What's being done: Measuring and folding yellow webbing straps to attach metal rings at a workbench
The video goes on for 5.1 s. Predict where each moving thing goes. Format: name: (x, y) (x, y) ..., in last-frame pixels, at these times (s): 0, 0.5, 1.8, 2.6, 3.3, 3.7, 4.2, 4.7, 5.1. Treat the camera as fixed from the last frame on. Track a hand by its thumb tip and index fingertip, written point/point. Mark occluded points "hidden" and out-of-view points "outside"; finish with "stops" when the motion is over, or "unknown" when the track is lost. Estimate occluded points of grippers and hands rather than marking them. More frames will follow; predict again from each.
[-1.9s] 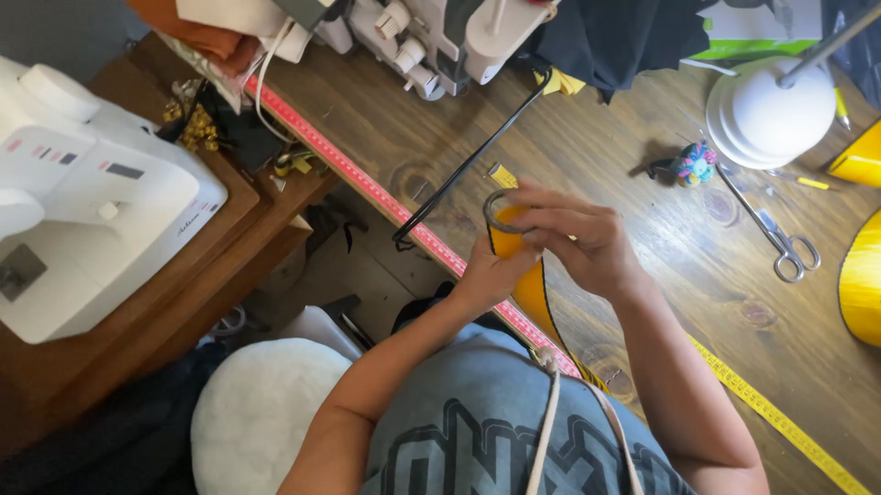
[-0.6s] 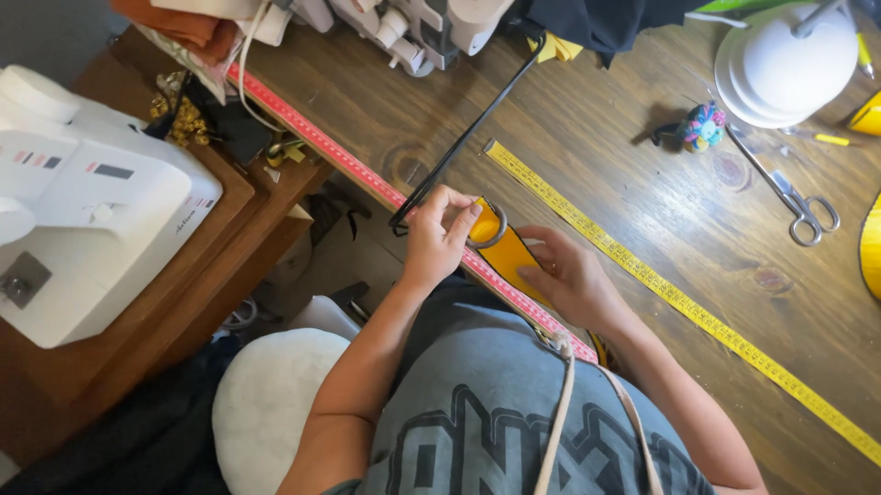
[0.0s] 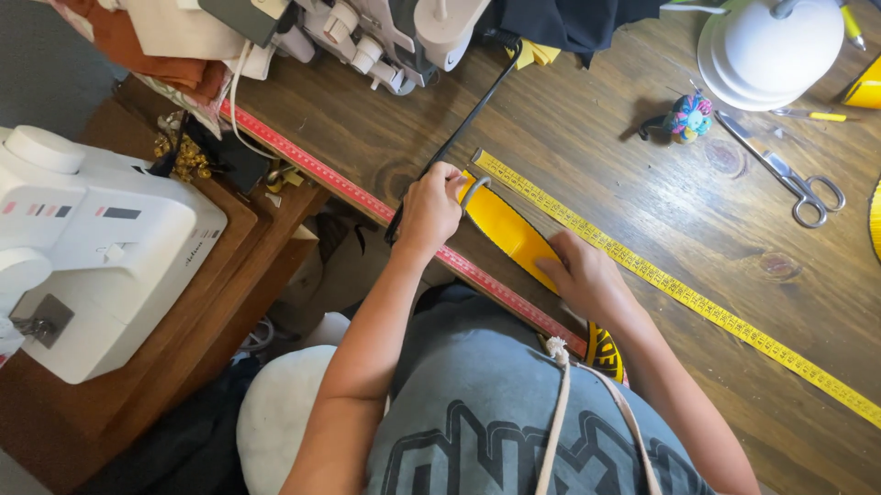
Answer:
yellow webbing strap: (516, 235) (512, 224) (546, 233) (537, 230) (655, 370) (598, 373) (620, 393) (697, 415) (693, 422)
metal ring: (474, 194) (471, 195) (494, 197) (498, 199) (670, 314) (659, 314) (656, 310) (681, 319) (650, 325)
left hand: (465, 179)/(459, 179) (471, 182)/(463, 177) (478, 171)/(460, 173) (478, 169)/(459, 172) (692, 353)/(717, 358) (650, 321)/(648, 295) (654, 320)/(666, 309) (637, 373)/(682, 340) (671, 372)/(667, 297)
right hand: (536, 261)/(549, 251) (531, 235)/(546, 236) (591, 249)/(607, 264) (572, 241)/(580, 250) (635, 282)/(623, 268) (654, 302)/(650, 289) (650, 305)/(653, 306) (670, 312)/(671, 311) (655, 323)/(661, 321)

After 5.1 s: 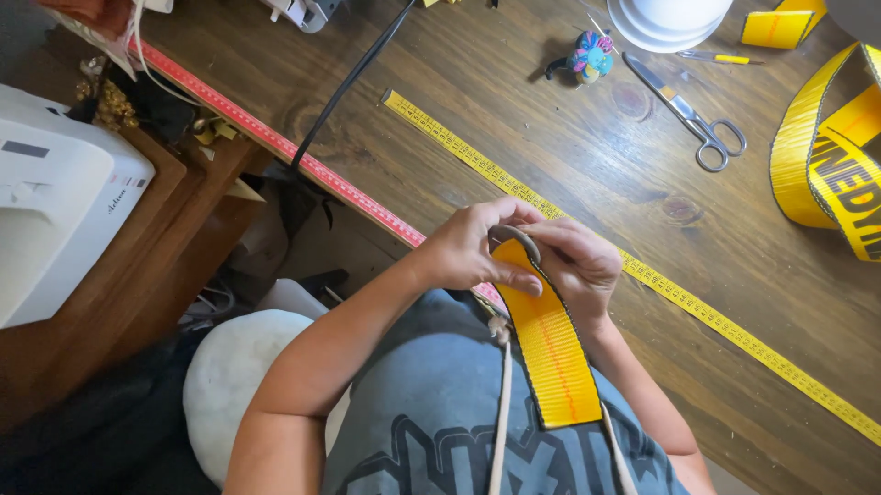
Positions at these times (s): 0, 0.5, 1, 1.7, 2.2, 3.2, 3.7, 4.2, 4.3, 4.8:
yellow webbing strap: (548, 337) (535, 288) (510, 259) (513, 250) (527, 267) (481, 235) (469, 225) (509, 242) stops
metal ring: (515, 245) (505, 214) (496, 203) (494, 192) (499, 170) (418, 176) (415, 169) stops
left hand: (533, 291)/(540, 222) (535, 242)/(525, 218) (513, 186)/(501, 210) (519, 222)/(516, 208) (523, 215)/(522, 191) (445, 191)/(438, 173) (474, 211)/(464, 191) (466, 195)/(461, 195) (466, 194)/(461, 192) (464, 191)/(456, 185)
right hand: (516, 241)/(517, 237) (515, 257)/(531, 233) (521, 259)/(527, 249) (507, 265)/(525, 243) (560, 324)/(566, 320) (528, 269)/(535, 229) (474, 217)/(479, 218) (598, 73)/(609, 62) (599, 66)/(602, 68) (593, 93)/(599, 102)

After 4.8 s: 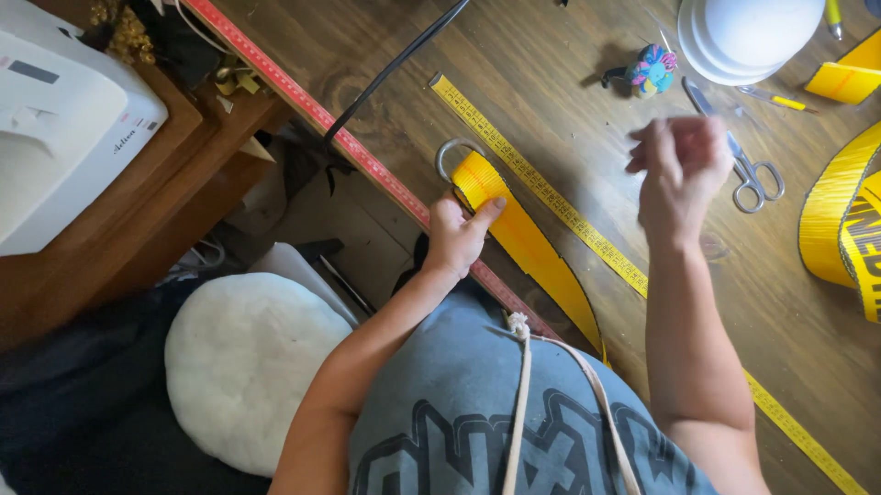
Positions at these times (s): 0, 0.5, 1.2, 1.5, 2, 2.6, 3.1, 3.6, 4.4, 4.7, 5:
yellow webbing strap: (534, 256) (516, 242) (514, 238) (512, 238) (524, 256) (521, 257) (520, 258) (517, 259) (508, 260) (498, 247) (487, 234)
metal ring: (460, 161) (459, 166) (457, 170) (456, 168) (469, 171) (470, 174) (481, 165) (481, 167) (465, 175) (443, 192) (436, 184)
sewing pin: hidden (526, 214) (521, 213) (519, 215) (524, 219) (523, 227) (526, 231) (522, 237) (513, 241) (499, 233) (470, 223)
left hand: (503, 197)/(492, 188) (511, 201)/(497, 195) (507, 232)/(500, 212) (505, 235)/(499, 209) (499, 238)/(497, 208) (502, 237)/(503, 228) (505, 238)/(506, 221) (506, 248)/(506, 217) (509, 234)/(501, 214) (485, 216)/(462, 196) (453, 188)/(444, 188)
right hand: (656, 124)/(661, 134) (533, 215)/(528, 217) (532, 219)/(527, 218) (528, 218)/(523, 214) (521, 218)/(518, 218) (517, 222)/(507, 224) (534, 228)/(537, 228) (528, 231)/(531, 237) (503, 258)/(524, 223) (494, 262)/(506, 244) (492, 255)/(508, 234)

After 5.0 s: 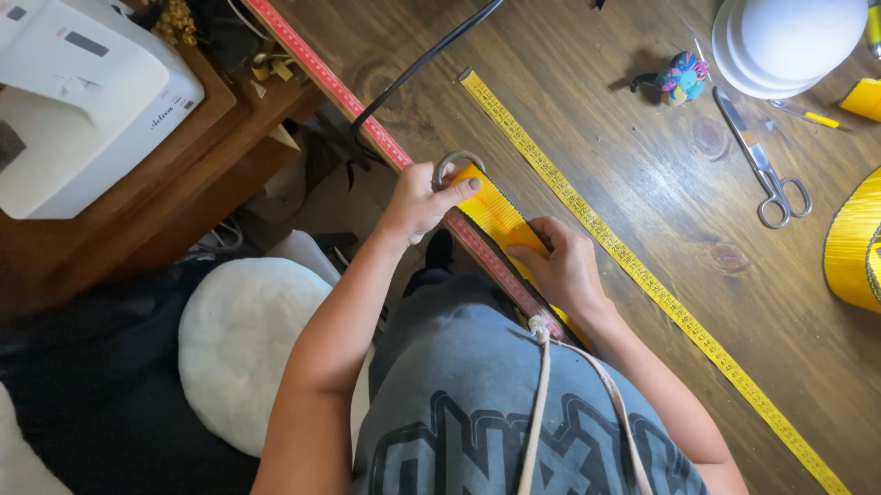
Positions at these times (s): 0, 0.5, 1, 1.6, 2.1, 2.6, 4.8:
yellow webbing strap: (505, 227) (475, 139) (475, 136) (486, 153) (528, 229) (553, 266) (631, 306)
metal ring: (458, 175) (434, 84) (435, 68) (453, 67) stops
sewing pin: (489, 216) hidden hidden hidden (488, 147) (488, 147) hidden
left hand: (474, 179)/(466, 179) (428, 76)/(432, 83) (437, 65)/(425, 49) (468, 143)/(481, 118) (492, 179)/(478, 119) (490, 179)/(477, 114) (475, 115)/(497, 68)
right hand: (509, 248)/(525, 229) (489, 164)/(504, 143) (490, 164)/(501, 143) (488, 163)/(497, 142) (565, 308)/(578, 301) outside unknown

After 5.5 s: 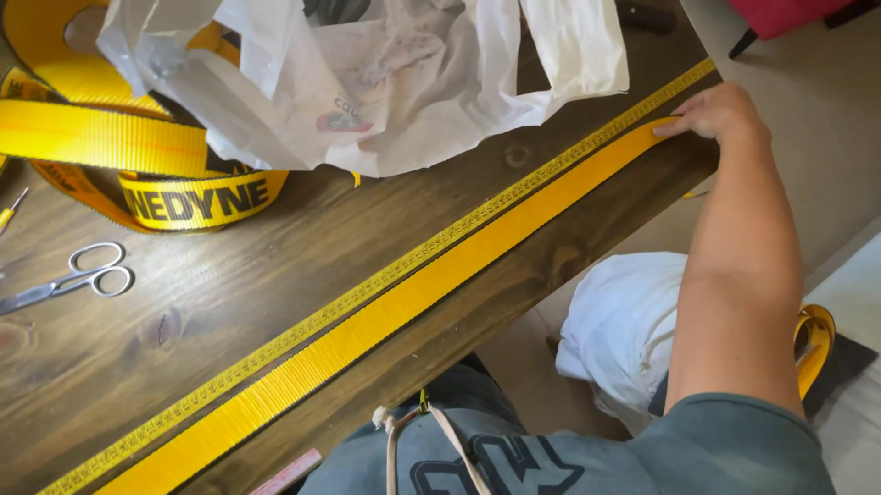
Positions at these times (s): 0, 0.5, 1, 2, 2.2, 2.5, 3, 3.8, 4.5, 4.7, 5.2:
yellow webbing strap: (406, 300) (430, 294) (560, 218) (704, 121) (691, 130) (697, 125) (737, 98) (774, 79) (782, 82) (793, 82) (815, 74)
yellow measuring tape: (392, 274) (392, 274) (392, 274) (392, 274) (650, 127) (661, 121) (708, 91) (743, 70) (741, 79) (759, 77) (789, 65)
right hand: (650, 137)/(676, 121) (655, 143)/(696, 103) (675, 145)/(694, 106) (764, 87)/(707, 58) (729, 104)/(681, 93) (742, 100)/(720, 93) (819, 45)/(806, 47) outside outside outside outside

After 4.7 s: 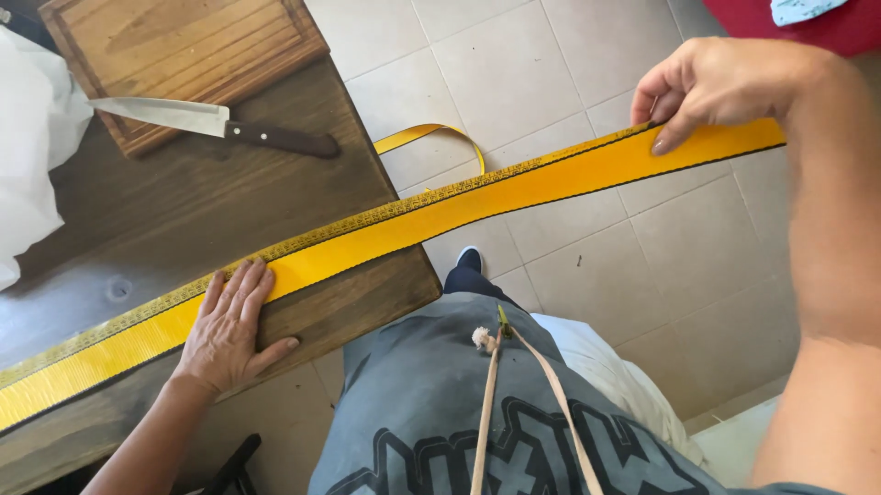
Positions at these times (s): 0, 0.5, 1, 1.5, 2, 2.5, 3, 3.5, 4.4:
yellow webbing strap: (351, 249) (354, 249) (342, 255) (263, 296) (243, 301) (235, 302) (230, 307) (223, 311) (218, 305)
yellow measuring tape: (330, 231) (336, 222) (325, 225) (278, 249) (265, 256) (263, 255) (260, 251) (248, 255) (244, 251)
left hand: (295, 342)/(271, 272) (295, 344)/(271, 274) (292, 330)/(269, 275) (563, 185)/(544, 117) (608, 149)/(541, 151) (588, 146)/(583, 152) (581, 142)/(577, 166) (576, 150)/(572, 163) (553, 129)/(552, 149)
right hand: (658, 153)/(642, 136) (667, 142)/(656, 123) (667, 131)/(655, 115) (625, 144)/(614, 119) (637, 130)/(698, 52) (603, 159)/(628, 146) (599, 175)/(600, 159) (609, 159)/(582, 159) (576, 134)/(583, 142)

